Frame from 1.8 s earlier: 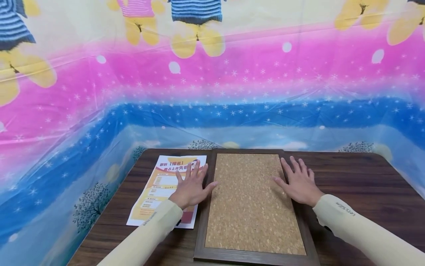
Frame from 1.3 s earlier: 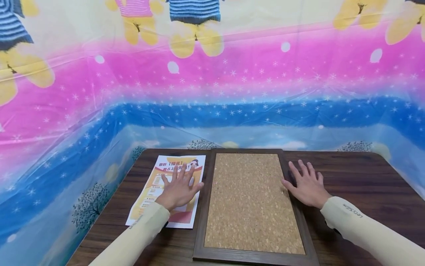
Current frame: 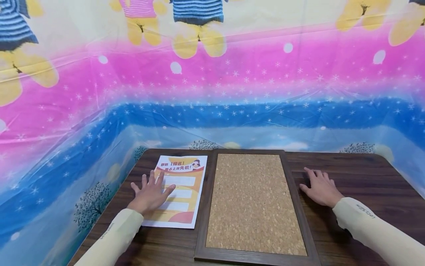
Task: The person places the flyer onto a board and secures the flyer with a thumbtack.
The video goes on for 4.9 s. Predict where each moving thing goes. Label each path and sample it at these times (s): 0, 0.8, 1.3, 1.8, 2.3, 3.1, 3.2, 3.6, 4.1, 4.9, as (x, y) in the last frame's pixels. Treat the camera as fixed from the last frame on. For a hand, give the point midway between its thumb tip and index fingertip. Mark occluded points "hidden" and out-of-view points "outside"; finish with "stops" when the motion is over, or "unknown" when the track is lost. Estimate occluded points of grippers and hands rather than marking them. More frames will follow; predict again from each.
left hand: (167, 176) (155, 181) (148, 189) (147, 193) (147, 196) (147, 197) (148, 198) (148, 200) (148, 200) (141, 190)
right hand: (293, 174) (296, 179) (299, 182) (301, 185) (302, 186) (305, 188) stops

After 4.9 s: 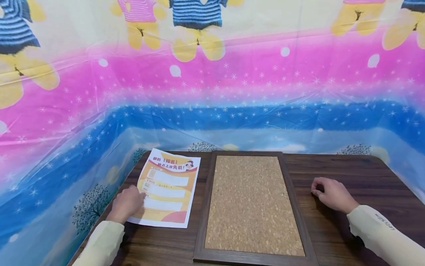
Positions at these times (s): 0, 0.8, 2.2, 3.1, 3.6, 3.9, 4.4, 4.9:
orange and white printed flyer: (167, 188) (167, 184) (192, 178) (212, 193) (220, 194) (228, 194) (238, 195) (247, 196)
small metal thumbtack: (312, 191) (312, 184) (314, 177) (311, 175) (308, 173) (306, 170) (302, 167) (300, 166)
left hand: (140, 192) (133, 179) (158, 173) (178, 180) (185, 185) (193, 187) (204, 192) (213, 193)
right hand: (304, 188) (304, 182) (306, 176) (304, 173) (301, 171) (300, 168) (296, 166) (293, 165)

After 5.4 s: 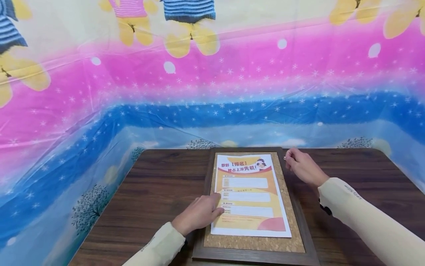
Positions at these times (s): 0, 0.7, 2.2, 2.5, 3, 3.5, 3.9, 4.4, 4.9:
small metal thumbtack: (285, 158) (260, 153) (251, 156) stops
right hand: (278, 157) (255, 153) (245, 155) stops

